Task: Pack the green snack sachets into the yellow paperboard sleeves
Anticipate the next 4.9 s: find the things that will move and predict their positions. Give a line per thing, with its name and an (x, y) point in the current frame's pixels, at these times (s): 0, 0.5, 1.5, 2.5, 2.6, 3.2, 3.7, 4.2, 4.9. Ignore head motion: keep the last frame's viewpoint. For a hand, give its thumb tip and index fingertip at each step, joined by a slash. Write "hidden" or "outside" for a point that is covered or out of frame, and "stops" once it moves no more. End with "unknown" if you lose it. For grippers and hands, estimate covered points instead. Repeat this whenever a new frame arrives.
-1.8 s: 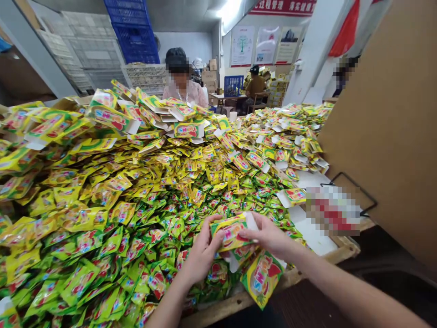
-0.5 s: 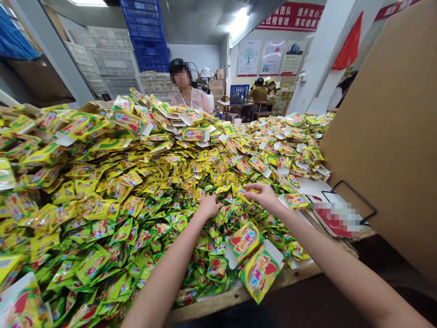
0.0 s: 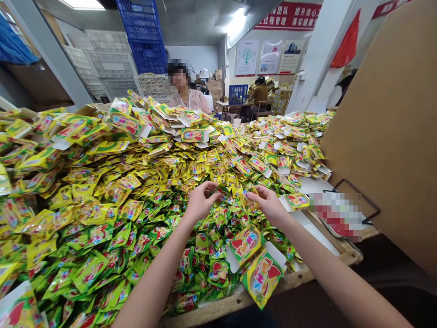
yellow paperboard sleeve: (297, 200) (297, 200) (255, 199) (219, 230) (219, 230) (221, 230) (218, 231) (226, 240) (227, 234)
bunch of green and yellow sachets: (232, 194) (245, 216) (266, 210) (229, 211) (230, 212) (230, 206) (218, 213) hidden hidden
left hand: (220, 195)/(218, 190) (248, 222)/(239, 215) (247, 195)/(239, 182) (220, 235)/(211, 216) (221, 237)/(212, 218) (224, 237)/(214, 217) (221, 238)/(215, 218) (221, 250)/(224, 230) (217, 227)/(214, 223)
right hand: (245, 193)/(246, 193) (245, 220)/(239, 211) (263, 217)/(255, 210) (235, 214)/(229, 207) (233, 217)/(227, 212) (224, 214)/(226, 202) (225, 225)/(221, 213) (221, 240)/(222, 234) (220, 242)/(241, 228)

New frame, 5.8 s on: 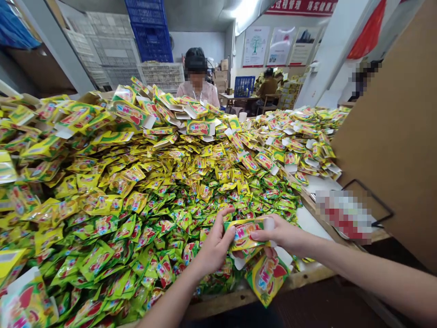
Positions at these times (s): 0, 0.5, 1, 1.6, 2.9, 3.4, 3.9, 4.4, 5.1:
yellow paperboard sleeve: (246, 233) (298, 108) hidden hidden hidden hidden hidden hidden hidden
bunch of green and yellow sachets: hidden hidden (233, 188) (255, 195) (311, 214) (286, 225) (265, 213) (249, 217) (233, 204)
yellow paperboard sleeve: hidden hidden hidden hidden (245, 162) (237, 185) (239, 210) (227, 209) (212, 225)
left hand: (233, 226)/(234, 211) (225, 221)/(220, 202) (230, 199)/(235, 199) (232, 190)/(239, 186) (257, 170)/(254, 161) (231, 193)/(244, 193) (244, 210)/(242, 217) (235, 219)/(216, 202) (220, 229)/(206, 210)
right hand: (248, 237)/(246, 237) (295, 130)/(297, 138) (239, 187)/(239, 186) (261, 194)/(265, 193) (308, 214)/(305, 219) (284, 231)/(286, 231) (258, 215)/(254, 211) (236, 220)/(241, 220) (229, 210)/(229, 204)

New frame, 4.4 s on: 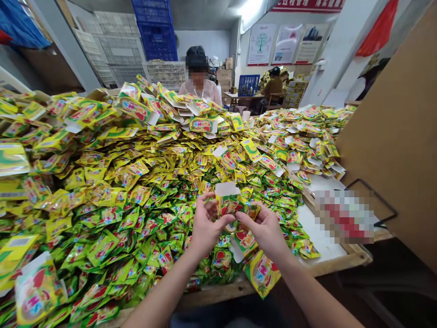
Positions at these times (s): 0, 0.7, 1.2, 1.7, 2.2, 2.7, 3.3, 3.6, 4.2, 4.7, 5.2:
bunch of green and yellow sachets: (249, 210) (232, 197) (232, 201) (225, 202) (219, 205) (219, 213) hidden hidden hidden hidden hidden
yellow paperboard sleeve: (227, 203) (212, 219) (214, 223) (215, 222) (214, 223) (216, 225) (215, 214) (220, 221) (220, 221) hidden hidden
left hand: (235, 213)/(217, 196) (220, 222)/(207, 203) (220, 226)/(212, 207) (216, 226)/(212, 207) (218, 227)/(210, 206) (217, 230)/(212, 209) (220, 225)/(211, 207) (221, 232)/(218, 215) (214, 217)/(214, 208) (207, 208)/(196, 195) (209, 193)/(208, 187)
right hand: (235, 213)/(240, 214) (228, 203)/(229, 197) (228, 208)/(240, 214) (219, 210)/(228, 213) (216, 212)/(218, 209) (216, 229)/(214, 225) (220, 212)/(223, 210) (215, 227)/(215, 229) (229, 217)/(232, 205) (282, 156)/(284, 159) (265, 188)/(269, 192)

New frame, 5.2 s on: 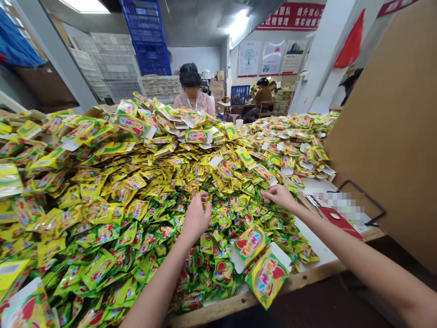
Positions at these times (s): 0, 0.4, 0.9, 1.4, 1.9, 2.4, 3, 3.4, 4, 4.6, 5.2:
yellow paperboard sleeve: (250, 244) (250, 244) (250, 244) (255, 238) (210, 201) (235, 214) (223, 229) (223, 233) (226, 236) (218, 233) (218, 217)
bunch of green and yellow sachets: hidden hidden (245, 211) (293, 234) (258, 211) (254, 225) (239, 217) (233, 219) (226, 222) (216, 216) hidden
left hand: (208, 203)/(207, 197) (207, 200)/(209, 194) (245, 207)/(244, 204) (260, 248)/(264, 220) (214, 199)/(202, 194) (239, 229)/(224, 202) (226, 239)/(218, 219) (223, 236)/(217, 221) (225, 240)/(221, 221) (220, 237)/(211, 217) (219, 230)/(205, 207)
right hand: (262, 194)/(266, 198) (265, 196)/(262, 190) (252, 205)/(243, 203) (290, 239)/(284, 228) (256, 211)/(258, 206) (249, 229)/(246, 217) (237, 222)/(241, 216) (234, 224)/(228, 221) (231, 223)/(225, 229) (219, 218)/(218, 214) (216, 222)/(215, 219)

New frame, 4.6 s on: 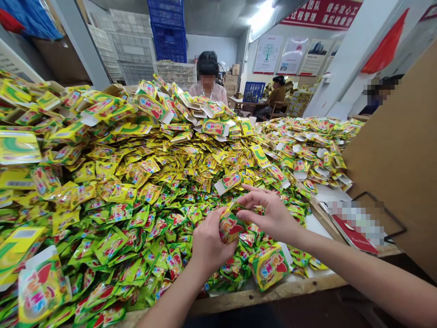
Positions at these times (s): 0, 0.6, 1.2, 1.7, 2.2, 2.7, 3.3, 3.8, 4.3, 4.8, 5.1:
yellow paperboard sleeve: (231, 227) (232, 210) (232, 217) (333, 130) hidden hidden hidden hidden hidden hidden hidden
bunch of green and yellow sachets: hidden hidden hidden hidden hidden hidden (257, 226) (296, 222) (298, 223) (292, 226) (302, 236)
left hand: (234, 230)/(227, 209) (234, 224)/(222, 199) (222, 215)/(222, 209) (222, 209)/(214, 196) (207, 200)/(201, 192) (229, 212)/(228, 203) (259, 223)/(253, 222) (261, 191)/(255, 191) (260, 193)/(269, 192) (266, 224)/(282, 222) (224, 187)/(240, 190)
right hand: (238, 212)/(236, 207) (235, 215)/(232, 212) (238, 224)/(242, 208) (334, 145)/(338, 139) (246, 203)/(239, 205) (254, 207)/(248, 197) (259, 223)/(253, 235) (291, 218)/(286, 219) (296, 214)/(289, 215) (296, 226)/(285, 223) (304, 235)/(293, 227)

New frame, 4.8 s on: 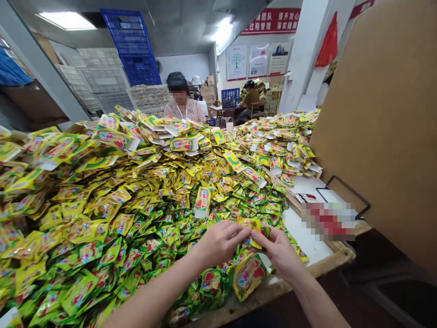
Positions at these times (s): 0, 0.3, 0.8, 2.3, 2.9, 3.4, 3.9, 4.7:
yellow paperboard sleeve: (203, 200) (201, 201) (219, 222) (204, 242) (203, 247) (201, 234) (203, 239) (259, 157)
bunch of green and yellow sachets: (255, 230) (265, 237) (253, 215) (213, 223) (213, 228) hidden hidden hidden
left hand: (233, 233)/(247, 227) (200, 201)/(215, 200) (217, 232)/(212, 213) (214, 244)/(204, 228) (212, 255)/(206, 232) (210, 244)/(195, 215) (196, 235)/(198, 226) (193, 224)/(187, 212)
right hand: (254, 229)/(250, 228) (264, 237)/(260, 229) (251, 220)/(253, 213) (211, 231)/(223, 231) (212, 243)/(221, 238) (204, 240)/(213, 226) (205, 245)/(218, 234) (261, 158)/(258, 165)

